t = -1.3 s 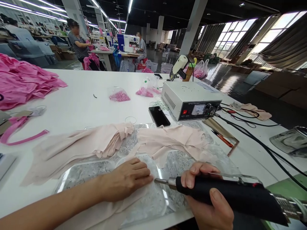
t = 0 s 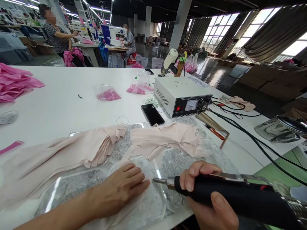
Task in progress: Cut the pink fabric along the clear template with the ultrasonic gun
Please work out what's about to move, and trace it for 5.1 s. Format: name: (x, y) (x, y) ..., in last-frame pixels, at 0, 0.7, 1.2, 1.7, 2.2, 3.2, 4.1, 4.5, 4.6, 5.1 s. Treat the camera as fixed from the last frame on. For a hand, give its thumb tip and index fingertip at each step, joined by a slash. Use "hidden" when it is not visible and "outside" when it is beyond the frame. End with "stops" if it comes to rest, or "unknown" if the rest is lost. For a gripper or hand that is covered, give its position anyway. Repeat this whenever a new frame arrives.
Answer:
black ultrasonic gun: (230, 194) (225, 194) (226, 199) (227, 199) (225, 197) (221, 198) (216, 197) (213, 196) (228, 211) (244, 222)
pale pink fabric piece: (118, 214) (117, 216) (115, 219) (119, 214) (120, 212) (121, 212) (121, 210) (128, 214) (136, 220) (140, 222)
left hand: (142, 186)/(151, 186) (140, 185)/(152, 186) (141, 185)/(152, 185) (141, 185)/(152, 185) (138, 185)/(149, 185) (136, 185)/(145, 185) (130, 186)/(141, 185) (133, 195)/(144, 191) (136, 204)/(146, 196) (138, 206)/(147, 196)
right hand: (218, 191)/(206, 175) (205, 187)/(197, 179) (203, 192)/(194, 184) (203, 193)/(195, 181) (201, 190)/(193, 176) (197, 194)/(190, 181) unknown

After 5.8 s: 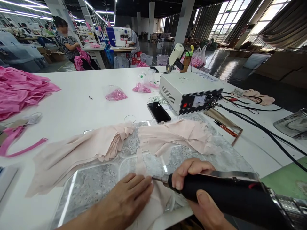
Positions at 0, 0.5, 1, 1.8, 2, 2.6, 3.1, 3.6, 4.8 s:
black ultrasonic gun: (228, 194) (236, 201) (227, 196) (215, 189) (214, 190) (227, 207) (221, 200) (207, 185) (197, 175)
pale pink fabric piece: (151, 208) (151, 211) (150, 209) (149, 205) (149, 207) (148, 207) (149, 205) (146, 205) (142, 201)
left hand: (147, 195)/(155, 190) (148, 195)/(156, 189) (142, 195)/(148, 185) (143, 194)/(149, 187) (142, 194)/(149, 186) (140, 192)/(147, 179) stops
right hand: (202, 189)/(194, 175) (208, 196)/(198, 181) unknown

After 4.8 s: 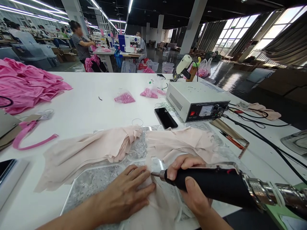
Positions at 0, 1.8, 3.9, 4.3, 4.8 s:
black ultrasonic gun: (213, 183) (229, 200) (303, 206) outside outside
pale pink fabric piece: (156, 206) (153, 229) (139, 187) stops
pale pink fabric piece: hidden hidden (203, 151) (184, 165) (221, 161)
left hand: (150, 198)/(156, 187) (122, 215)/(122, 229) (204, 135)/(202, 138) (179, 149)/(176, 156) (237, 131)/(226, 140)
right hand: (186, 176)/(184, 169) (225, 200)/(213, 186) outside/(302, 189) outside/(290, 187) outside

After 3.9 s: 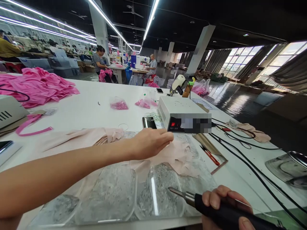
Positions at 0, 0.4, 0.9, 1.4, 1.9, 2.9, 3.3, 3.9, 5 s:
black ultrasonic gun: (228, 214) (232, 218) (241, 222) (229, 216) (227, 213) (235, 218) (240, 218) outside outside
pale pink fabric piece: (161, 155) (146, 167) (168, 163) (141, 187) (143, 188) (139, 188) (137, 186) (138, 179) (139, 183)
left hand: (163, 141)/(163, 144) (146, 152)/(141, 158) (185, 138)/(176, 146) (124, 200)/(124, 205) (136, 188)/(132, 190) (143, 167)/(148, 171) (142, 164)/(143, 166) (139, 164)/(145, 164) (150, 190)/(143, 198)
right hand: (245, 216)/(231, 198) (236, 213)/(223, 195) (260, 226)/(244, 204) (236, 214)/(225, 194) (229, 212)/(219, 194) (239, 220)/(226, 199) (237, 212)/(224, 193) (245, 219)/(232, 196) outside/(243, 209)

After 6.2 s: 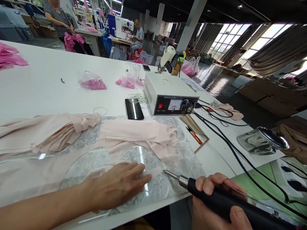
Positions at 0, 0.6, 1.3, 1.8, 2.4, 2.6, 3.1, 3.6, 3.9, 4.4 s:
black ultrasonic gun: (230, 204) (233, 207) (236, 210) (231, 205) (229, 204) (229, 204) (232, 206) (230, 205) (229, 203) (222, 196)
right hand: (235, 205)/(228, 185) (239, 208)/(228, 187) (246, 211)/(233, 190) (238, 209)/(226, 189) (238, 208)/(226, 187) (239, 208)/(228, 188) (239, 208)/(227, 189) (234, 207)/(225, 192) (231, 203)/(223, 187) (220, 194)/(215, 183)

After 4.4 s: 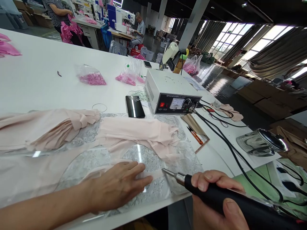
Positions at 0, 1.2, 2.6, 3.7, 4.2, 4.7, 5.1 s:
black ultrasonic gun: (228, 199) (220, 202) (247, 215) (258, 211) (258, 205) (251, 197) (252, 198)
pale pink fabric piece: (113, 178) (109, 179) (109, 188) (102, 185) (107, 180) stops
left hand: (142, 184)/(150, 181) (141, 185)/(148, 182) (140, 183)/(150, 176) (138, 187)/(137, 184) (134, 187)/(132, 182) (131, 186)/(134, 181) (129, 186)/(134, 179)
right hand: (226, 197)/(220, 186) (217, 197)/(208, 185) (224, 200)/(220, 185) (224, 189)/(219, 178) (223, 184)/(217, 173) (222, 180)/(216, 169) (223, 183)/(216, 169)

